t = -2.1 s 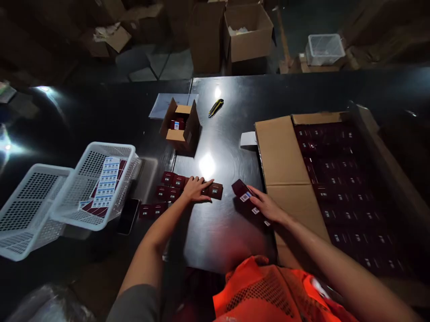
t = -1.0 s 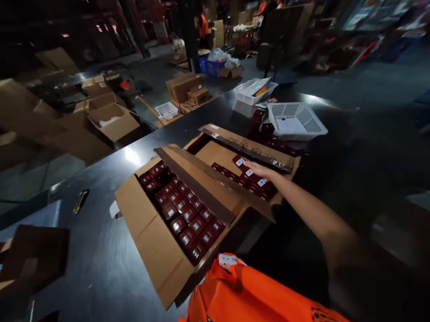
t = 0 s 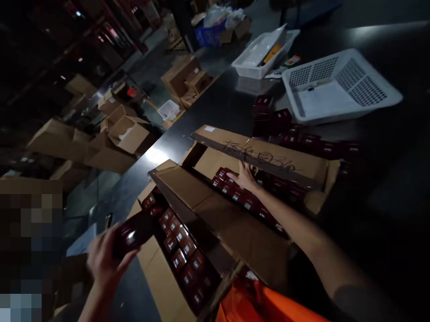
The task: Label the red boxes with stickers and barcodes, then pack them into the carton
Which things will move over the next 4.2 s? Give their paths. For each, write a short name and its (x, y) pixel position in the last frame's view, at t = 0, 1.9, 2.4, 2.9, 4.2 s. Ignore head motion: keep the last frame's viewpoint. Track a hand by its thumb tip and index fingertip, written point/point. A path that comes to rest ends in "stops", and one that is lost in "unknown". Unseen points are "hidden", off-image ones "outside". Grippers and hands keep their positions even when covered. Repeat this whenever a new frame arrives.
bunch of red boxes: outside outside outside outside (105, 318)
left hand: (145, 232)/(132, 209) outside outside outside outside

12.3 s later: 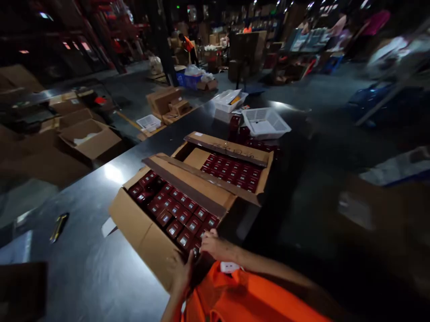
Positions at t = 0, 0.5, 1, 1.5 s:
large carton of red boxes: (173, 213) (180, 211) (208, 187) (245, 156)
right hand: (210, 251)/(205, 254) (208, 242)/(205, 250) (248, 239)/(246, 222) (282, 170)/(281, 157)

